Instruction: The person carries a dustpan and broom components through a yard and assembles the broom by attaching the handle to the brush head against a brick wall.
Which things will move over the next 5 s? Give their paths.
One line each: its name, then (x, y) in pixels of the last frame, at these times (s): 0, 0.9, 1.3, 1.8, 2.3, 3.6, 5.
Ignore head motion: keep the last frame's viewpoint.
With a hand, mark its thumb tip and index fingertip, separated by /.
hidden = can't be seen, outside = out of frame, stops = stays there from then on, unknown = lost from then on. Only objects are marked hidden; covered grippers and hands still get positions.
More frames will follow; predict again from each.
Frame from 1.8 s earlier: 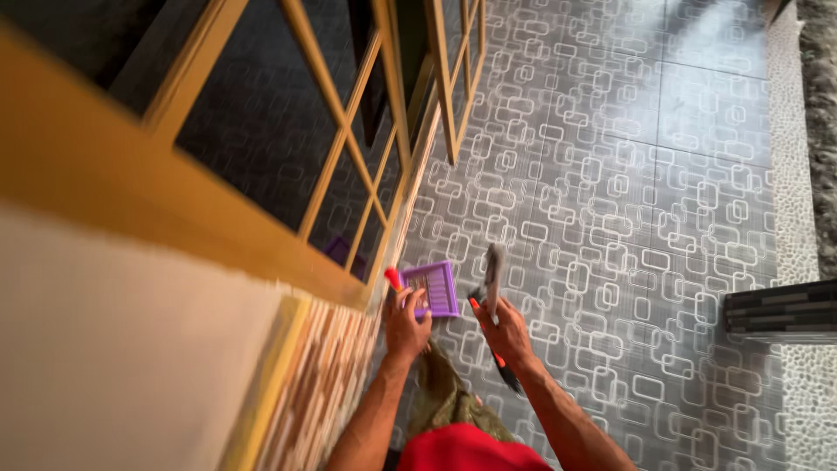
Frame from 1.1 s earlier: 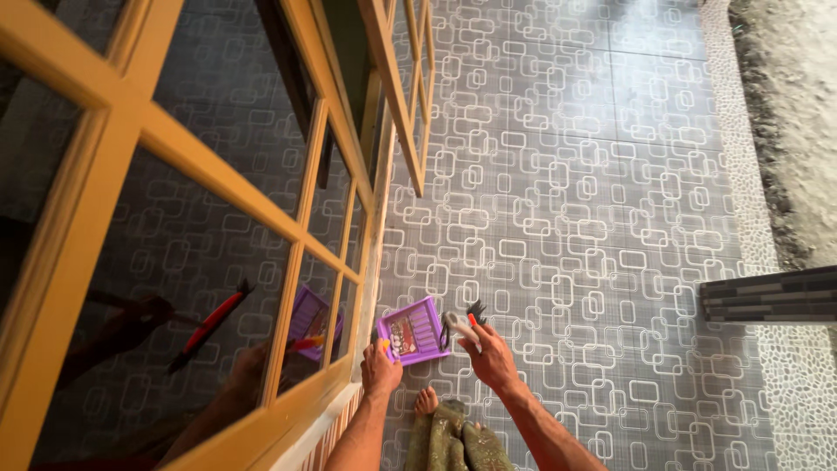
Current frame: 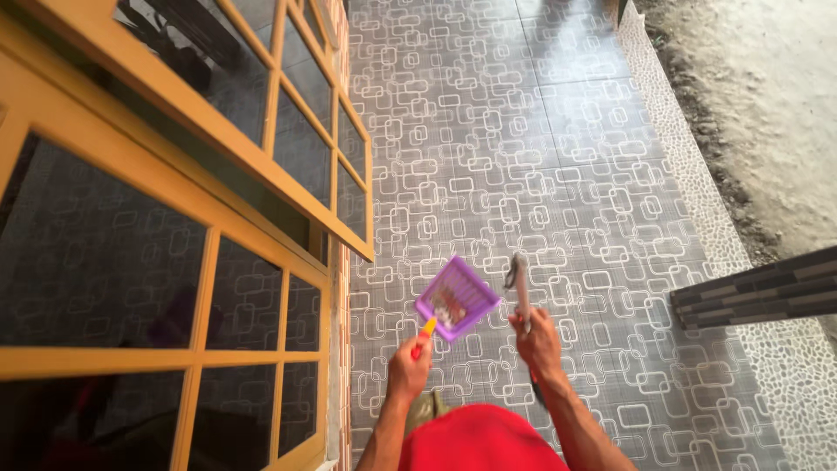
purple dustpan with red and yellow handle: (455, 300) (448, 73) (455, 7) outside outside outside outside
broom with white handle and orange-black head: (524, 311) (518, 145) (521, 79) (510, 20) outside outside outside
left hand: (428, 344)/(428, 348) (432, 123)/(427, 117) (443, 52)/(438, 48) outside outside outside outside
right hand: (510, 316)/(518, 312) (536, 141)/(525, 141) (522, 65)/(520, 75) (507, 29)/(504, 32) outside outside outside

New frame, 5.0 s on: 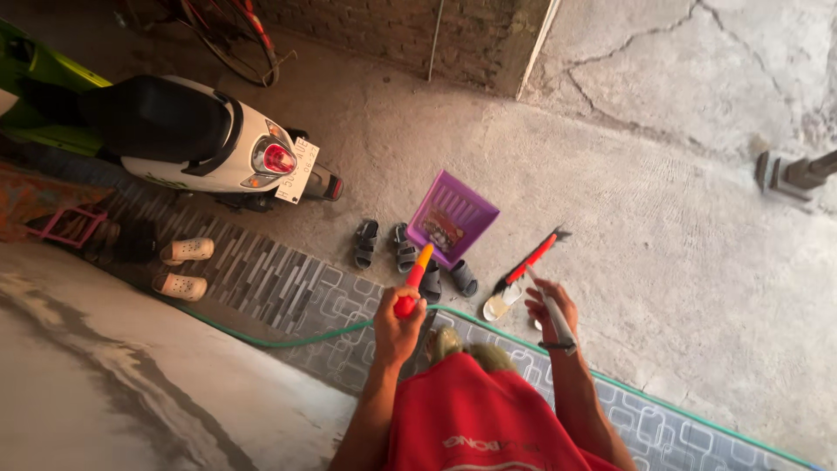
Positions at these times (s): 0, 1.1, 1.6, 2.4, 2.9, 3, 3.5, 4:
purple dustpan with red and yellow handle: (451, 221) (438, 158) (494, 131) (658, 52) (757, 52) (769, 52) (836, 49) outside
broom with white handle and orange-black head: (540, 287) (532, 244) (561, 233) (656, 171) (687, 180) (689, 187) (741, 191) (825, 217)
left hand: (423, 301)/(414, 294) (407, 239)/(399, 230) (450, 203)/(443, 194) (591, 103)/(589, 94) (663, 80)/(666, 69) (674, 75)/(680, 63) (745, 52)/(757, 41) outside
right hand: (551, 285)/(539, 282) (545, 241)/(534, 239) (574, 234)/(564, 233) (669, 175)/(656, 175) (700, 181)/(687, 184) (707, 186)/(692, 187) (761, 196)/(744, 197) outside/(824, 221)

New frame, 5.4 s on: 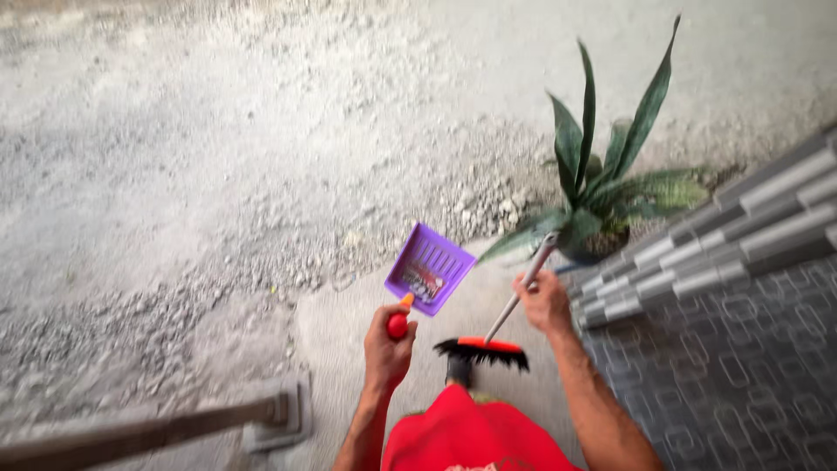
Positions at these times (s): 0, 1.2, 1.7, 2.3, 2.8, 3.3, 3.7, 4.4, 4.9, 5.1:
purple dustpan with red and yellow handle: (429, 271) (406, 32) outside outside outside outside outside outside outside outside
broom with white handle and orange-black head: (513, 301) (458, 80) (453, 10) outside outside outside outside outside outside outside
left hand: (415, 321)/(406, 311) (387, 69)/(382, 62) outside outside outside outside outside outside outside outside
right hand: (514, 283)/(519, 279) (472, 67)/(478, 64) (457, 0)/outside outside outside outside outside outside outside outside

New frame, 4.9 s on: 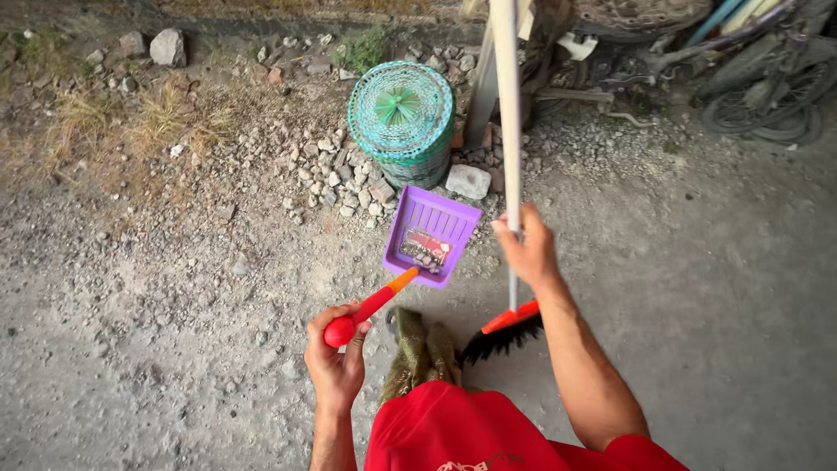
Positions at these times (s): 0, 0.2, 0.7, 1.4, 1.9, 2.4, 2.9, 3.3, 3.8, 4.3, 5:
purple dustpan with red and yellow handle: (430, 238) (422, 188) (359, 109) (316, 36) outside outside (337, 58) (306, 31) (306, 13) outside (380, 27)
broom with white handle and orange-black head: (513, 229) (518, 225) (469, 163) (415, 91) (402, 95) (402, 95) (403, 97) (411, 91) (446, 69) (485, 100) (500, 106)
round teal woven bin lid: (400, 109) (400, 109) (400, 109) (400, 109) (400, 109) (413, 111) (411, 111) (413, 104) (448, 82) (482, 105) (497, 108)
left hand: (368, 324)/(345, 311) (342, 285)/(317, 273) (278, 213)/(246, 198) (265, 126)/(240, 114) (279, 76)/(257, 65) (288, 60)/(274, 44) (331, 94)/(322, 91) (305, 81)/(297, 76) (292, 66)/(283, 63) (312, 47)/(313, 42) (399, 94)/(403, 88)
right hand: (502, 233)/(510, 229) (504, 247)/(512, 261) (469, 176)/(478, 176) (413, 92)/(423, 92) (397, 97)/(404, 96) (396, 100)/(400, 98) (398, 101)/(403, 103) (406, 94)/(411, 95) (439, 74)/(443, 76) (479, 102)/(485, 101) (494, 107)/(500, 107)

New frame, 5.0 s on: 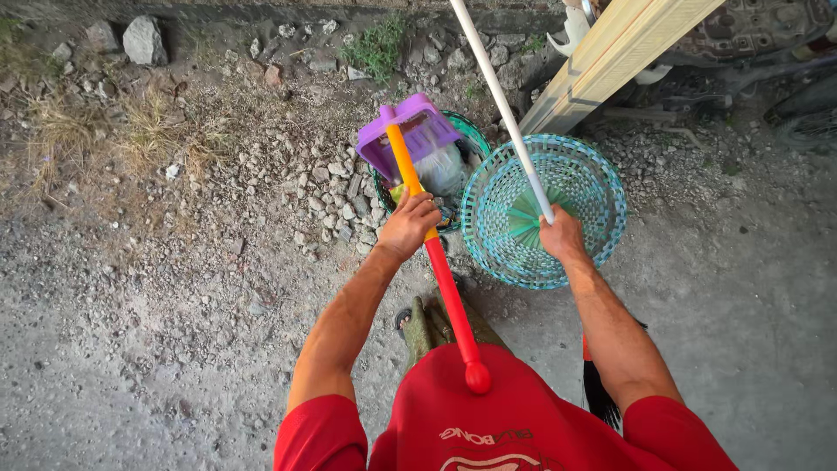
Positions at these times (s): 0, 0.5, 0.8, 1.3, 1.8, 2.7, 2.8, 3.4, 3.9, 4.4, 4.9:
purple dustpan with red and yellow handle: (407, 139) (382, 114) (372, 119) (362, 123) (318, 153) (301, 166) (302, 167) (302, 182) (270, 231) (205, 361) (182, 446)
broom with white handle and orange-black head: (548, 213) (537, 200) (532, 197) (516, 190) (474, 184) (441, 166) (440, 165) (454, 169) (460, 202) (406, 265) (330, 332)
round teal woven bin lid: (543, 211) (525, 192) (520, 190) (509, 184) (465, 183) (441, 173) stops
left hand: (430, 223)/(436, 217) (418, 214)/(424, 209) (414, 215)/(421, 208) (408, 212)/(413, 204) (363, 208)/(363, 201) (352, 223)/(343, 213) (351, 223)/(343, 214) (344, 236)/(338, 228) (297, 286)/(291, 279) (225, 396)/(217, 395) outside
right hand: (541, 217)/(547, 213) (530, 201)/(536, 198) (525, 199)/(529, 196) (507, 192)/(513, 189) (468, 187)/(473, 186) (437, 171)/(442, 169) (436, 170)/(440, 168) (448, 171)/(449, 168) (448, 204)/(453, 202) (383, 271)/(390, 277) (319, 349)/(340, 344)

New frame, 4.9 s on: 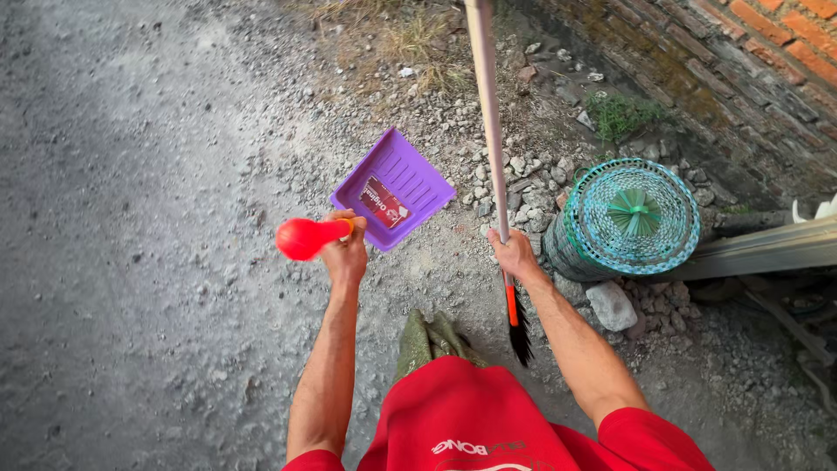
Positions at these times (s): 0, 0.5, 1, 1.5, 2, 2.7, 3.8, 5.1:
purple dustpan with red and yellow handle: (390, 192) (413, 181) (356, 151) (361, 158) (378, 208) (325, 249) (374, 168) (299, 338)
broom with white handle and orange-black head: (504, 229) (530, 234) (529, 232) (488, 247) (532, 243) (479, 269) (502, 261) (422, 298)
left hand: (364, 220)/(354, 217) (302, 267)/(311, 264) (282, 267)/(296, 261) (271, 266)/(280, 261) (286, 255)/(277, 249) (303, 273)/(292, 266) (274, 283)/(274, 282) (282, 350)/(272, 349)
right hand: (488, 232)/(496, 245) (531, 247)/(534, 244) (524, 239)/(530, 245) (492, 256)/(501, 261) (513, 246)/(518, 245) (467, 275)/(467, 253) (506, 278)/(512, 250) (421, 311)/(416, 305)

